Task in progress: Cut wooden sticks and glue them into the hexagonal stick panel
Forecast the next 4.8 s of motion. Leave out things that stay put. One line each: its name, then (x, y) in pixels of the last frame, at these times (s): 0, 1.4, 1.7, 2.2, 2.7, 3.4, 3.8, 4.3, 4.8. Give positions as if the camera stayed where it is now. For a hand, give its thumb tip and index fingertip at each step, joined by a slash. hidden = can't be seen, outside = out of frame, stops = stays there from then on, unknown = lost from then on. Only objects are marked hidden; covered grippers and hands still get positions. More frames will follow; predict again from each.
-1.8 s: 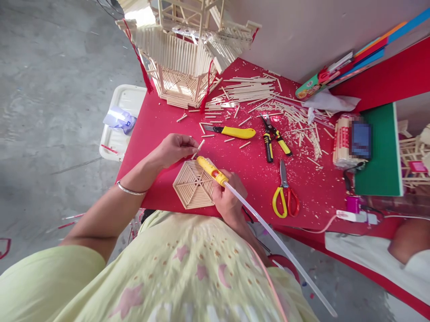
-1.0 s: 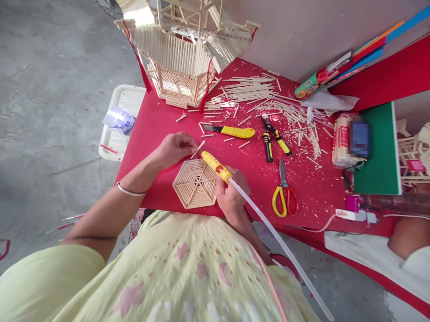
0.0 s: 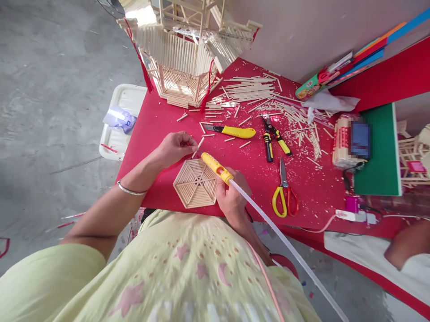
yellow hot glue gun: (218, 168) (209, 168) (208, 167) (211, 166) (211, 166) (224, 167) (228, 167) stops
short wooden stick: (198, 148) (196, 150) (196, 150) (195, 151) (195, 152) (198, 154) (200, 156) stops
left hand: (200, 150)/(195, 149) (194, 151)/(193, 151) (196, 151)/(193, 151) (194, 153)/(192, 153) (193, 153)/(191, 153) (194, 154)/(194, 157) stops
right hand: (221, 175)/(222, 169) (211, 176)/(216, 168) (210, 175)/(214, 167) (206, 172)/(217, 171) (215, 174)/(219, 169) (227, 176)/(231, 169) (232, 176)/(235, 171) stops

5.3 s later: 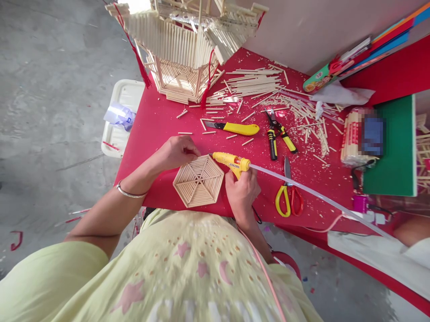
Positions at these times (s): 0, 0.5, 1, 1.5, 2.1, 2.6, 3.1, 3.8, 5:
yellow hot glue gun: (233, 163) (232, 164) (254, 166) (248, 164) stops
left hand: (195, 157)/(201, 158) (195, 157)/(200, 159) (202, 156)/(201, 157) stops
right hand: (235, 172)/(239, 167) (232, 170)/(239, 166) (257, 175)/(255, 178) (218, 171)/(216, 163) stops

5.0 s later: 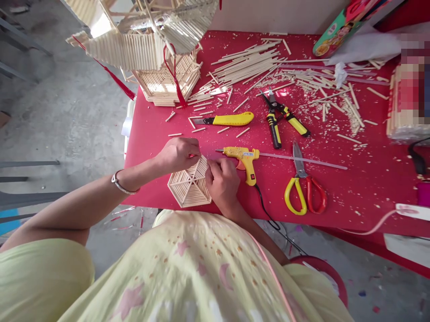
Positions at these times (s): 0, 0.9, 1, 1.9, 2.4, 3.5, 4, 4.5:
yellow hot glue gun: (243, 157) (243, 157) (243, 157) (243, 157) (243, 157) (243, 157) (243, 158) (236, 163)
hexagonal stick panel: (191, 181) (191, 182) (191, 182) (206, 208) (228, 230) (193, 216) (175, 187) (171, 189)
right hand: (211, 168)/(207, 162) (210, 166)/(207, 160) (210, 166)/(208, 160) (229, 200)/(226, 191) (237, 219)/(232, 214) (203, 201)/(193, 193) (248, 175)/(255, 164) unknown

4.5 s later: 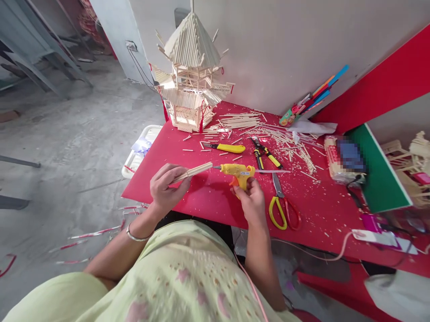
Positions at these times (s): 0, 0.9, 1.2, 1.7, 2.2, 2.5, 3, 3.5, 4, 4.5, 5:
yellow hot glue gun: (234, 173) (224, 169) (224, 169) (235, 168) (246, 168) (244, 169) (242, 170) (256, 184) (251, 190) stops
hexagonal stick panel: (192, 172) (183, 176) (182, 177) (186, 175) (188, 175) (189, 176) (189, 177) (188, 181) (190, 185) stops
left hand: (189, 177)/(188, 174) (185, 177)/(184, 176) (185, 177)/(184, 176) (184, 178)/(182, 176) (183, 178)/(181, 177) (184, 179)/(182, 177) (185, 179)/(182, 178) (178, 172)/(175, 170) (186, 171)/(185, 167) (187, 158)/(188, 162) (188, 163)/(190, 165)

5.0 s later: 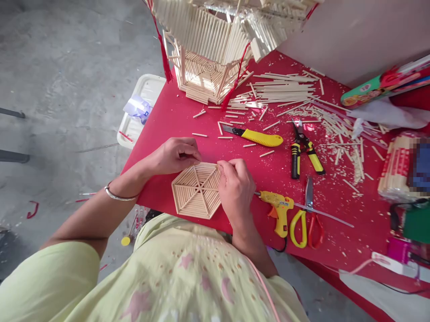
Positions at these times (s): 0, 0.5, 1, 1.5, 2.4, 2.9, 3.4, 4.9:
hexagonal stick panel: (198, 189) (198, 189) (197, 188) (196, 186) (193, 195) (202, 201) (203, 206) (203, 206)
left hand: (200, 161)/(201, 163) (199, 163)/(201, 165) (198, 163)/(201, 164) (198, 162)/(201, 157) (202, 175)/(198, 162) (205, 180)/(197, 167) (206, 183)/(197, 177) (207, 186)/(198, 181)
right hand: (225, 167)/(218, 162) (222, 169)/(215, 165) (222, 170)/(215, 164) (219, 169)/(215, 162) (220, 176)/(220, 165) (217, 193)/(224, 176) (227, 198)/(233, 188) (233, 196)/(235, 184)

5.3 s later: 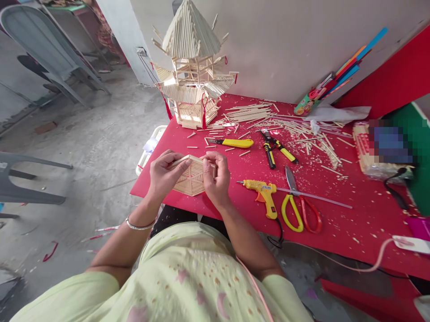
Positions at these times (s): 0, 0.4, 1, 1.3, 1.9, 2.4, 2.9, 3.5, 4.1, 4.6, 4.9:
hexagonal stick panel: (189, 175) (189, 175) (188, 176) (187, 177) (189, 178) (190, 177) (189, 178) (178, 171) (172, 167) (179, 174) (191, 171)
left hand: (191, 160)/(187, 162) (182, 157)/(184, 156) (169, 154)/(161, 154) (158, 147)/(158, 149) (195, 164)/(188, 167) (195, 163)/(182, 171) (190, 163)/(182, 169) (171, 172)/(166, 166) (173, 177)/(167, 173) (163, 170)/(163, 168) (156, 159)/(159, 161)
right hand: (206, 162)/(206, 155) (207, 162)/(208, 154) (207, 163)/(209, 153) (207, 163)/(209, 153) (205, 165)/(206, 155) (204, 165)/(206, 157) (206, 165)/(206, 153) (212, 156)/(211, 163) (200, 176)/(204, 179) (195, 177)/(199, 168) (205, 170)/(207, 168)

